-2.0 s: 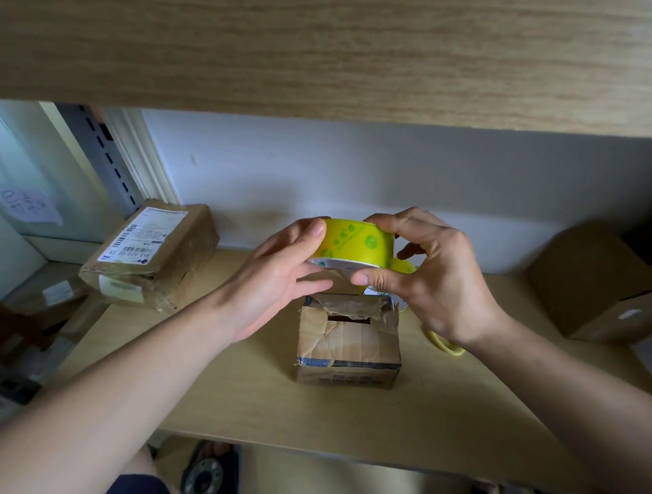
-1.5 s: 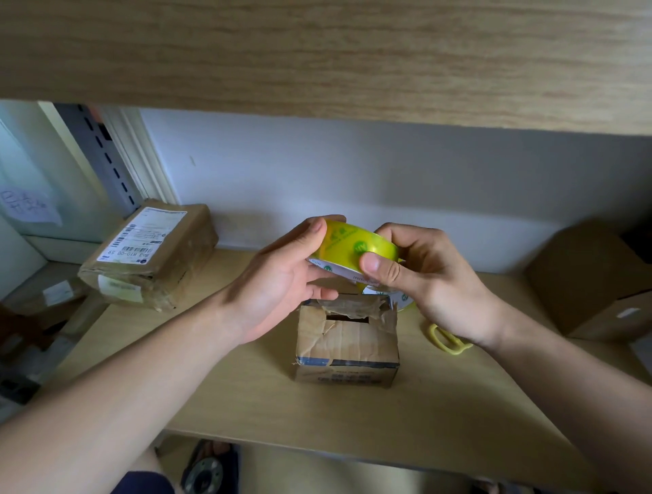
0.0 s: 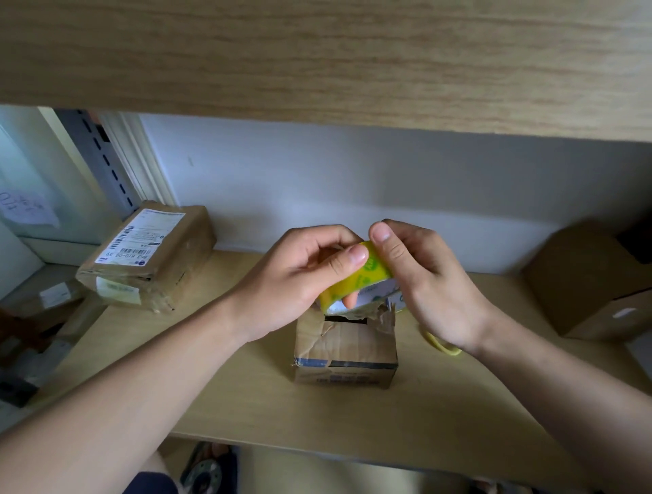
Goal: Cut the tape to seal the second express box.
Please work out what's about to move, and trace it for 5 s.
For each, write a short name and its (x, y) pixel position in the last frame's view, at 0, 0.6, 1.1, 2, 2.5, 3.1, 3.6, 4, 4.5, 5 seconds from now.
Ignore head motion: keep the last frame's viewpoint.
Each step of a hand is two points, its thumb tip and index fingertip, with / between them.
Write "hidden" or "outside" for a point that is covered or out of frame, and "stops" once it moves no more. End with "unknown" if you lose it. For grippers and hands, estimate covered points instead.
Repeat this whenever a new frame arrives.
yellow tape roll: (359, 277) (368, 276) (379, 287) (397, 303) (397, 305) (400, 307) (400, 314) (405, 299) (412, 309) (408, 316)
left hand: (360, 249)/(361, 275) (351, 251)/(363, 244) (346, 252)/(349, 250) (348, 249)/(355, 240) (363, 268)/(368, 267) (357, 261)/(359, 269) (361, 274)/(375, 256) (358, 251)/(380, 240) (369, 271)/(374, 274) (365, 273)/(366, 281)
right hand: (370, 223)/(371, 268) (378, 218)/(388, 264) (385, 209)/(390, 277) (399, 214)/(405, 264) (394, 216)/(399, 275) (396, 219)/(408, 269) (387, 223)/(396, 277) (402, 208)/(410, 263) (401, 220)/(407, 274) (383, 232)/(404, 282)

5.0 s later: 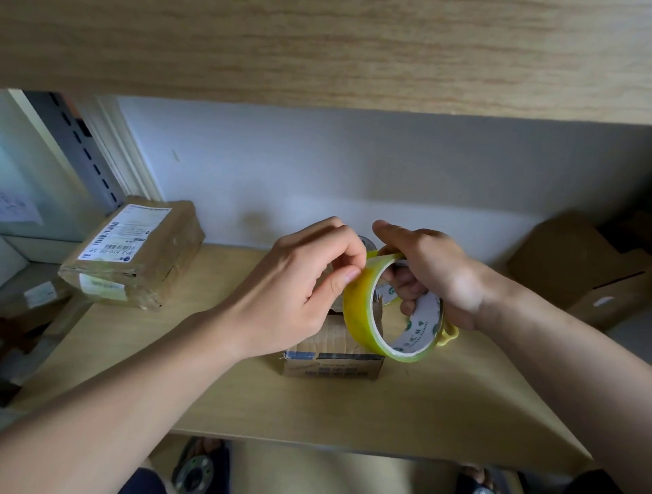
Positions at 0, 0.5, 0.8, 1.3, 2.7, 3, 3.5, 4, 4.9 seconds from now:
yellow tape roll: (393, 308) (394, 292) (398, 278) (396, 281) (396, 293) (394, 297) (373, 289) (354, 260) (276, 258)
yellow-handled scissors: (446, 333) (446, 333) (446, 333) (446, 333) (446, 333) (446, 333) (446, 333) (430, 320) (414, 237)
left hand: (350, 265)/(351, 273) (347, 245)/(347, 255) (335, 229)/(343, 222) (345, 253)/(346, 240) (374, 231)/(371, 242) (375, 232)/(374, 247) (372, 227)/(372, 241) (350, 184)/(351, 194) (266, 204)/(271, 217)
right hand: (369, 225)/(389, 274) (383, 202)/(394, 265) (402, 192)/(393, 253) (389, 228)/(374, 251) (388, 264)/(380, 266) (388, 267)/(381, 269) (407, 279)/(408, 282) (431, 320)/(432, 306) (399, 260)/(415, 235)

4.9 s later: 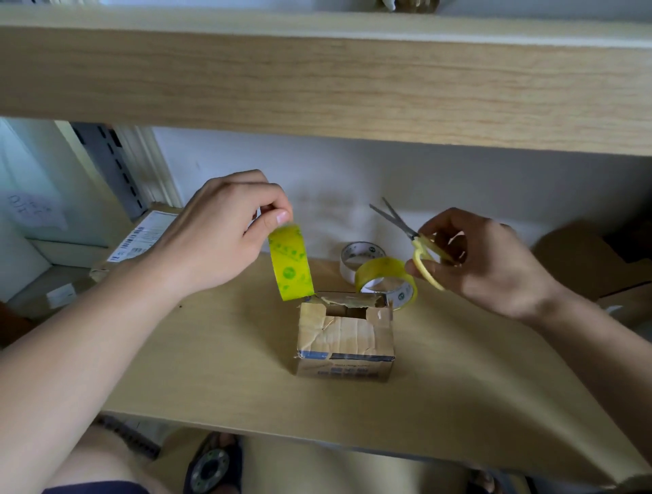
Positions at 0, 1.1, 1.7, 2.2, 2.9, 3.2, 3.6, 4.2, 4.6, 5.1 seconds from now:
yellow tape roll: (290, 262) (248, 303) (253, 313) (256, 315) (258, 315) (256, 300) (239, 274) (249, 284) (253, 276) (253, 276)
yellow-handled scissors: (419, 242) (289, 275) (287, 287) (288, 290) (295, 289) (295, 275) (285, 266) (293, 280) (301, 278) (301, 278)
cut strip of clear tape: hidden hidden hidden (247, 265) (246, 254) (247, 249) (243, 227) (256, 242) (254, 238) (305, 238)
left hand: (281, 211)/(286, 224) (254, 254)/(257, 263) (255, 269)/(257, 279) (257, 258)/(261, 267) (262, 277)/(267, 251) (256, 279)/(262, 249) (243, 261)/(253, 228) (250, 274)/(270, 241) (248, 263)/(267, 232) (297, 242)/(313, 236)
right hand: (405, 265)/(421, 241) (305, 290)/(310, 270) (299, 293)/(303, 284) (302, 294)/(304, 288) (309, 293)/(307, 286) (313, 272)/(304, 271) (299, 256)/(287, 259) (308, 267)/(299, 264) (321, 254)/(302, 252) (308, 239)/(317, 219)

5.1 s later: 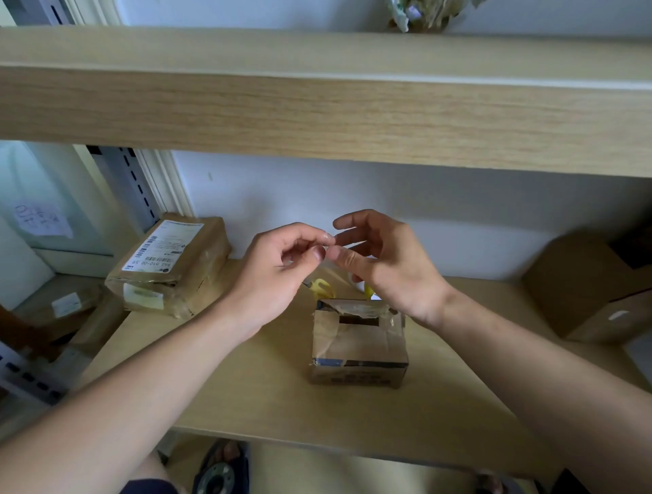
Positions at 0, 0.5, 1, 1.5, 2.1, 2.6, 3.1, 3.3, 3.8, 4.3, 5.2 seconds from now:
cut strip of clear tape: (325, 247) (354, 256) (364, 263) (386, 290) (392, 303) (381, 310) (374, 314) (364, 319) (356, 332) stops
left hand: (317, 251)/(333, 246) (368, 275)/(369, 258) (356, 265)/(362, 247) (355, 318)/(359, 313) (349, 326)/(355, 322) (353, 335)/(357, 338) (348, 323)/(355, 332) (346, 326)/(351, 333) (346, 338)/(350, 314) (344, 338)/(353, 317) (339, 341)/(348, 345)
right hand: (330, 248)/(336, 228) (367, 255)/(367, 242) (370, 263)/(372, 264) (397, 268)/(397, 275) (395, 282)/(395, 290) (380, 293)/(384, 305) (373, 306)/(377, 308) (366, 315)/(372, 313) (360, 328)/(365, 326) (356, 332)/(365, 325) (356, 335)/(378, 320)

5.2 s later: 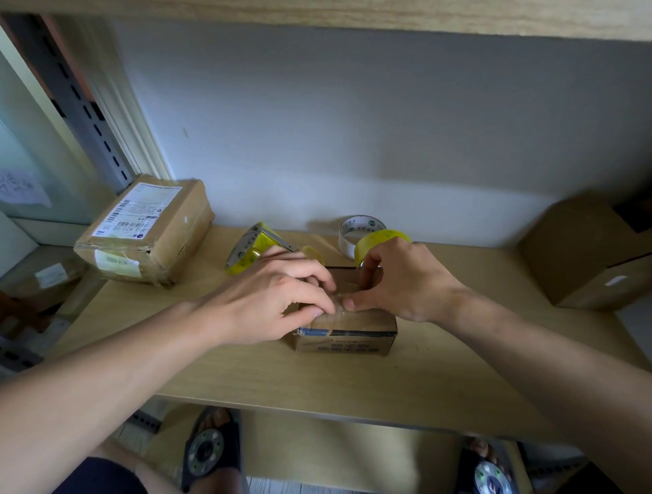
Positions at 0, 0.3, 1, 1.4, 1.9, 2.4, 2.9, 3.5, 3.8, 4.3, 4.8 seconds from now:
cut strip of clear tape: (339, 303) (344, 299) (344, 297) (343, 298) (348, 300) (348, 298) (347, 294) (344, 290) (343, 300) (339, 301) (340, 306)
left hand: (324, 309)/(333, 312) (321, 308)/(331, 313) (343, 303)/(341, 285) (339, 300)/(343, 286) (346, 302)/(342, 293) (349, 300)/(341, 297) (343, 281)/(333, 293) (334, 275)/(332, 293) (336, 294)/(329, 296) stops
right hand: (342, 302)/(365, 287) (348, 294)/(368, 285) (355, 290)/(358, 291) (349, 293)/(353, 288) (355, 286)/(354, 289) (354, 286)/(358, 289) (350, 282)/(356, 285) (349, 283)/(356, 288) (353, 294)/(357, 298) (343, 303)/(353, 291) (347, 299)/(345, 304)

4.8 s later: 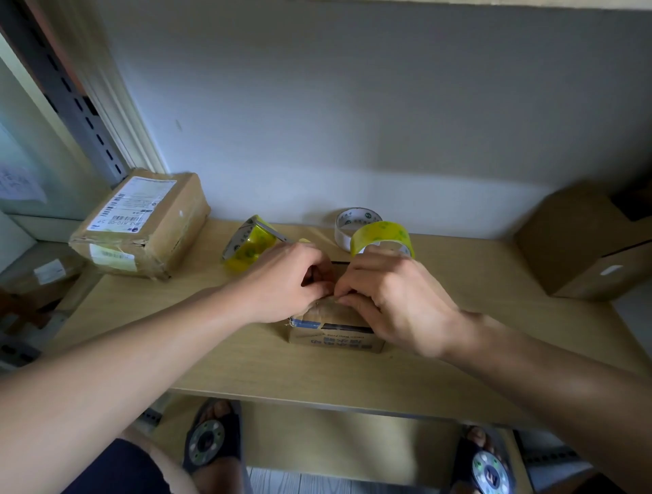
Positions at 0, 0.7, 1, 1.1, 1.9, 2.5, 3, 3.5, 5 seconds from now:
cut strip of clear tape: (334, 296) (355, 287) (363, 284) (361, 289) (343, 307) (338, 306) (342, 306) (345, 305) (342, 311)
left hand: (330, 285)/(326, 286) (336, 291)/(338, 290) (325, 309)/(350, 304) (319, 313)/(347, 310) (322, 336)/(337, 312) (319, 337)/(325, 312) (320, 336)/(341, 310) (320, 328)/(330, 319) (322, 283)/(316, 257)
right hand: (340, 290)/(339, 295) (360, 271)/(361, 273) (366, 267)/(370, 273) (363, 273)/(366, 279) (343, 297)/(345, 298) (344, 301)/(347, 300) (344, 303)/(346, 295) (357, 299)/(364, 261) (347, 296)/(369, 253)

